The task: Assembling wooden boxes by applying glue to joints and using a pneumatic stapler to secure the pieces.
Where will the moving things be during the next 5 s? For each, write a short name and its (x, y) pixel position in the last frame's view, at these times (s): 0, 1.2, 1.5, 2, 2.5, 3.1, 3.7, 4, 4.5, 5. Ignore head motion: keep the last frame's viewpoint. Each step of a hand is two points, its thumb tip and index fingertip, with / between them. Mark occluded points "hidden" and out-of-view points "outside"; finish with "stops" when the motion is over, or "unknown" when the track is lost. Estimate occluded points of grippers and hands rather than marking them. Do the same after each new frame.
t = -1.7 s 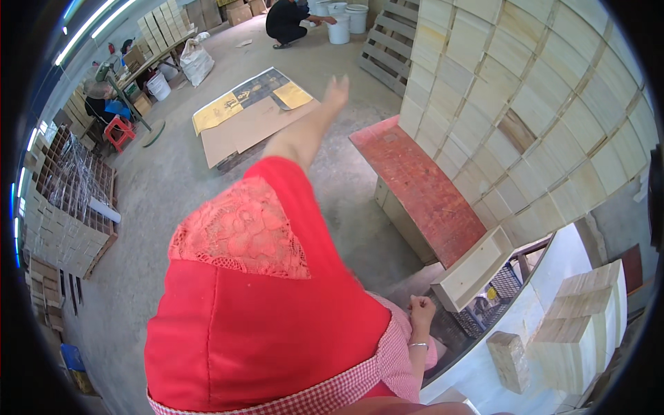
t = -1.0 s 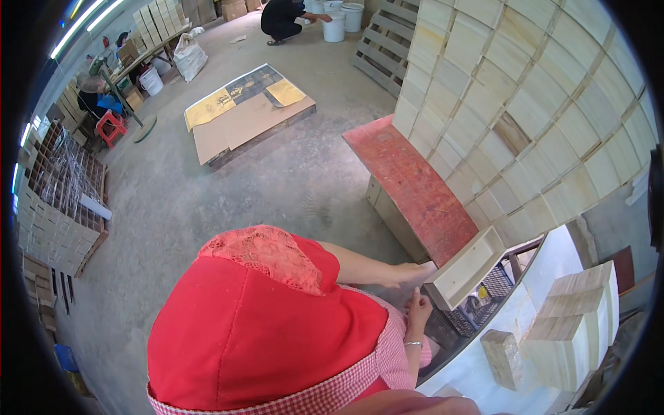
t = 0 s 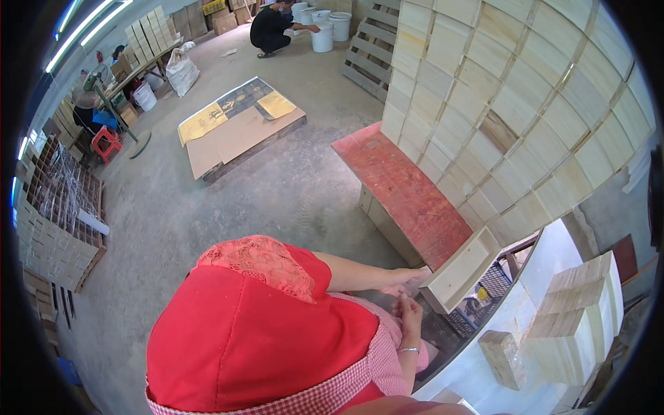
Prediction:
left hand: (425, 270)/(420, 276) (428, 269)/(423, 281) (433, 275)/(426, 289) (426, 268)/(422, 288) (426, 269)/(420, 292) (346, 20)/(351, 26) (335, 147)/(336, 149) (357, 98)/(358, 100) (355, 264)/(351, 270) (354, 271)/(348, 276)
right hand: (399, 295)/(394, 299) (400, 298)/(397, 301) (399, 299)/(397, 308) (397, 299)/(392, 303) (395, 304)/(392, 307) (416, 303)/(408, 308) (407, 299)/(402, 302) (412, 298)/(405, 307) (414, 298)/(407, 309) (418, 305)/(414, 312)

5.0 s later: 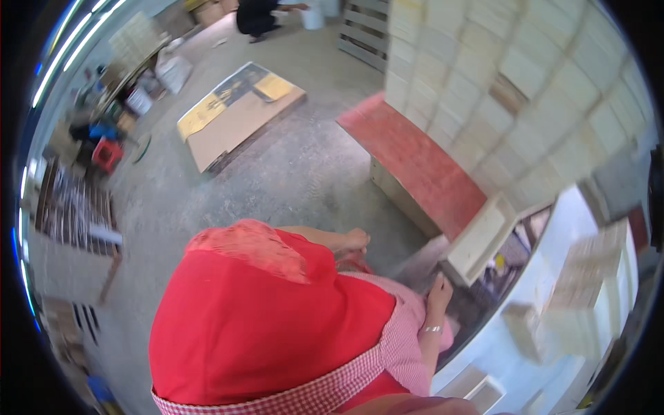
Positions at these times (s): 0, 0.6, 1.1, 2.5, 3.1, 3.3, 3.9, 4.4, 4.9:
white glue bottle with red nozzle: hidden outside outside outside outside (455, 411) (461, 413) outside outside
left hand: (371, 243)/(365, 249) (446, 265)/(443, 267) (494, 311)/(497, 309) (486, 327)/(482, 322) (492, 335)/(483, 321) (492, 336)/(483, 324) (494, 332)/(485, 328) (486, 334)/(489, 333) (483, 336)/(486, 332)
right hand: (439, 273)/(435, 280) (440, 302)/(436, 302) outside outside outside (452, 414)/outside (459, 414)/outside outside outside

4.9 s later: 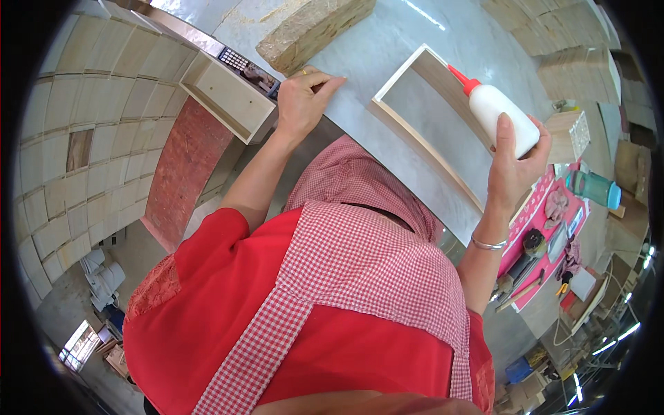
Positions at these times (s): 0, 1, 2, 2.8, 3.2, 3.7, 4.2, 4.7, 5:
white glue bottle with red nozzle: (500, 116) (539, 218) (525, 267) (454, 156) (454, 154) (492, 216) (509, 264) (516, 277) (525, 261)
left hand: (339, 83)/(335, 78) (319, 68)/(318, 63) (321, 63)/(316, 64) (304, 82)/(307, 64) (312, 86)/(313, 66) (322, 85)/(324, 66) (328, 81)/(332, 62) stops
right hand: (503, 115)/(524, 119) (545, 221)/(553, 226) (531, 271)/(539, 272) (463, 162)/(485, 151) (463, 154)/(486, 144) (501, 217)/(516, 213) (518, 267)/(527, 265) (525, 280)/(531, 279) (533, 266)/(537, 265)

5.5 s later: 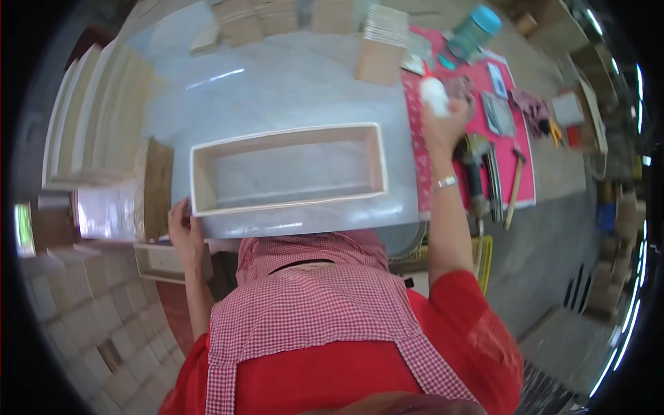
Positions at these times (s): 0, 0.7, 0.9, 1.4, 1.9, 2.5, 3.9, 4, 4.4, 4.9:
rectangular wooden box frame: (288, 169) (288, 169) (288, 169) (288, 169) (288, 169) (288, 169) (288, 169) (288, 169) (288, 199) (285, 188)
thin plywood panel: (417, 282) (435, 282) (436, 280) (460, 282) (434, 204) (208, 208) (294, 152) (294, 151) (283, 160) (283, 147)
left hand: (192, 213)/(185, 201) (168, 195)/(179, 203) (170, 199)/(180, 204) (189, 194)/(194, 194) (182, 215)/(187, 232) (203, 214)/(192, 202) (200, 211)/(192, 203) (199, 212)/(191, 204) (199, 212)/(191, 204) (200, 206)/(191, 198)
right hand: (426, 103)/(446, 104) (443, 275)/(444, 291) (434, 265)/(441, 287) (448, 267)/(463, 288) (453, 213)/(502, 165) (333, 189)/(273, 131) (399, 157)/(399, 146) (410, 186)/(413, 181) (396, 185)/(400, 178) (394, 162)/(397, 158)

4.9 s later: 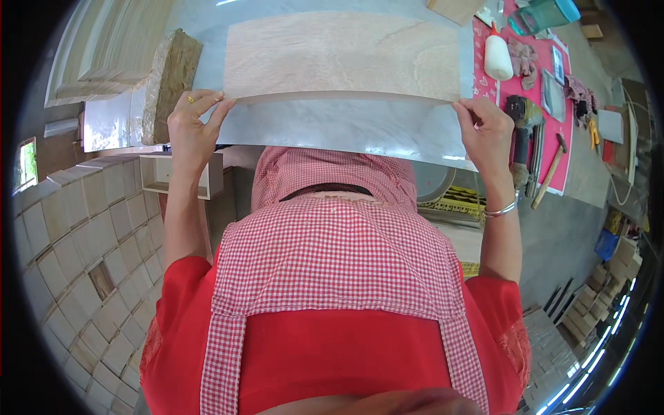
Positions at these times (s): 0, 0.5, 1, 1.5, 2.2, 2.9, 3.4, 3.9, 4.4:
rectangular wooden box frame: (340, 96) (367, 92) (367, 92) (367, 92) (367, 92) (294, 104) (324, 113) (337, 103) (295, 112)
thin plywood panel: (342, 55) (342, 51) (339, 51) (335, 50) (336, 54) (317, 63) (352, 68) (366, 64) (333, 61)
pneumatic stapler: (524, 131) (524, 131) (526, 122) (545, 136) (518, 132) (505, 133) (485, 126) (493, 127) (444, 113)
left hand: (229, 104)/(219, 94) (420, 79)/(421, 28) (414, 81)/(411, 39) (423, 88)/(424, 45) (421, 86)/(419, 45) (275, 100)/(274, 38) (310, 101)/(301, 44) (319, 97)/(307, 43) (295, 101)/(291, 54)
right hand: (458, 105)/(462, 101) (457, 105)/(461, 105) (517, 136)/(538, 127) (533, 144)/(538, 147) (503, 150)/(509, 153) (491, 153)/(500, 161) (470, 150)/(483, 152) (475, 152)/(484, 161) (426, 151)/(443, 134)

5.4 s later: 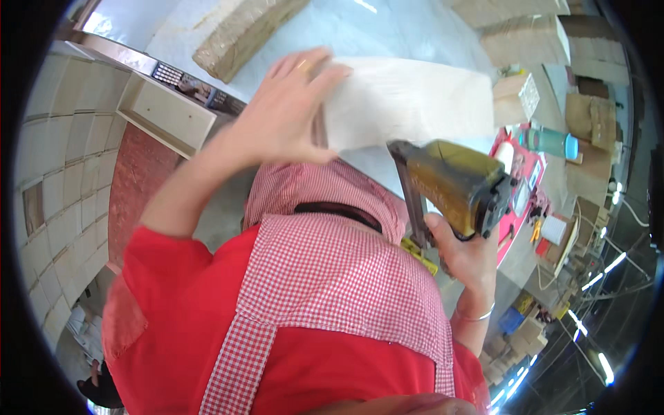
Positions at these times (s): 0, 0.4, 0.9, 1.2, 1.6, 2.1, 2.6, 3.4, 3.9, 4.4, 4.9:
rectangular wooden box frame: (399, 116) (413, 105) (399, 121) (397, 126) (395, 131) (395, 136) (398, 131) (418, 148) (424, 153) (439, 157) (436, 159)
thin plywood panel: (405, 101) (433, 98) (428, 118) (426, 121) (425, 128) (424, 132) (414, 111) (421, 135) (428, 141) (444, 145) (443, 146)
pneumatic stapler: (452, 189) (502, 212) (480, 238) (487, 236) (486, 235) (485, 234) (497, 226) (505, 237) (500, 239) (490, 227) (487, 232)
left hand: (334, 141)/(346, 65) (392, 151)/(394, 133) outside outside outside outside (342, 21)/(331, 7) (417, 171)/(435, 132) (432, 175)/(447, 134) (419, 160)/(437, 123) (420, 160)/(437, 123)
right hand: (433, 215)/(450, 190) (481, 231)/(497, 217) (461, 254)/(475, 244) (469, 253)/(481, 240) (468, 250)/(478, 240) (464, 252)/(470, 244) (481, 238)/(484, 235) (489, 248)/(491, 250) (484, 248)/(487, 244) (469, 244)/(481, 231) (466, 243)/(471, 235)

